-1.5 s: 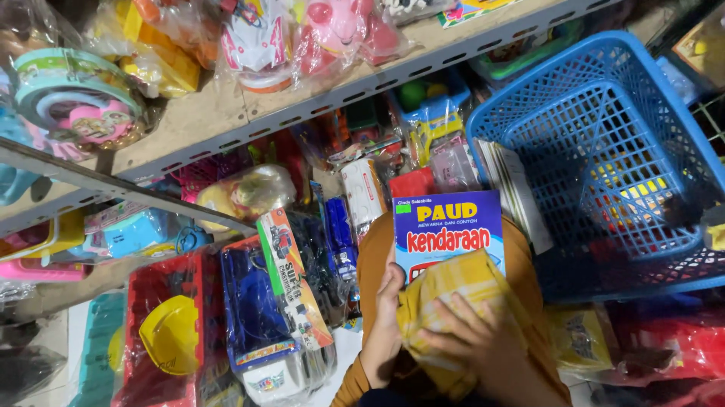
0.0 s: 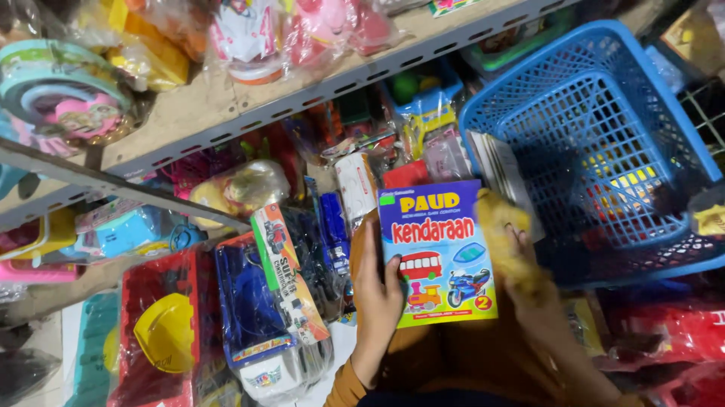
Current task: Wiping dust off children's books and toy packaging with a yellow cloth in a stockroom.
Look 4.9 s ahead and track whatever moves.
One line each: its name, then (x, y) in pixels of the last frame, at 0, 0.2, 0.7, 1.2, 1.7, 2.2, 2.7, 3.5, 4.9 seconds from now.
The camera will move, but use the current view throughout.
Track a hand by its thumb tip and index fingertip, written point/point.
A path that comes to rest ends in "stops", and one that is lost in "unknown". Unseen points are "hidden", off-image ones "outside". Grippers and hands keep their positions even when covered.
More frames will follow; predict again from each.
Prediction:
PAUD Kendaraan children's book: (437, 254) (437, 253) (435, 250) (451, 247) (446, 259) (450, 257) (451, 258) (443, 253) (445, 255)
yellow checked cloth: (510, 246) (553, 241) (590, 240) (459, 269) (471, 222) (463, 222) (443, 212) (448, 295) (452, 311)
left hand: (400, 258)/(374, 227) (469, 269)/(429, 223) (447, 279)/(435, 227) (403, 269)/(401, 239) (413, 278)/(401, 246) (413, 280)/(404, 248) (415, 281)/(406, 248) (392, 267)/(393, 251) (396, 270)/(400, 246)
right hand: (514, 283)/(494, 259) (543, 280)/(549, 261) (594, 274)/(598, 247) (460, 313)/(430, 274) (463, 255)/(443, 214) (441, 284)/(433, 237) (434, 252)/(414, 210) (450, 318)/(422, 295) (451, 329)/(425, 304)

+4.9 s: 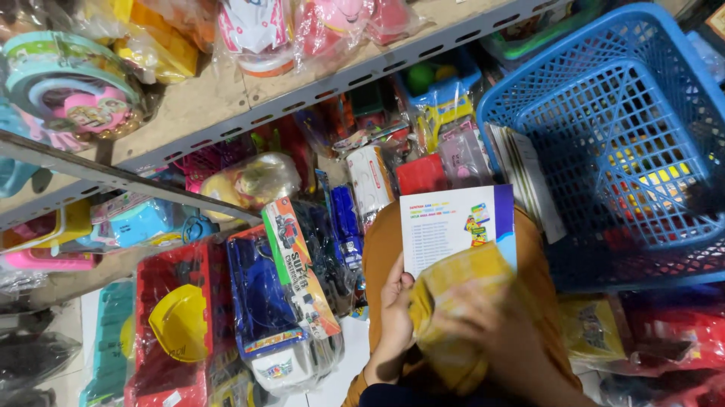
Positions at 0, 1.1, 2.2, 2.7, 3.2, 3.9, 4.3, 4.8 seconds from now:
yellow checked cloth: (467, 314) (489, 198) (475, 271) (486, 290) (474, 321) (466, 251) (473, 201) (509, 239)
left hand: (409, 270)/(413, 245) (428, 279)/(417, 244) (415, 273)/(423, 250) (408, 266)/(418, 247) (408, 266)/(416, 247) (417, 267)/(412, 241) stops
right hand: (465, 333)/(439, 307) (453, 256)/(437, 213) (462, 300)/(447, 266) (475, 339)/(446, 313) (468, 354)/(441, 328) (463, 286)/(428, 257) (472, 254)/(429, 218) (480, 286)/(472, 247)

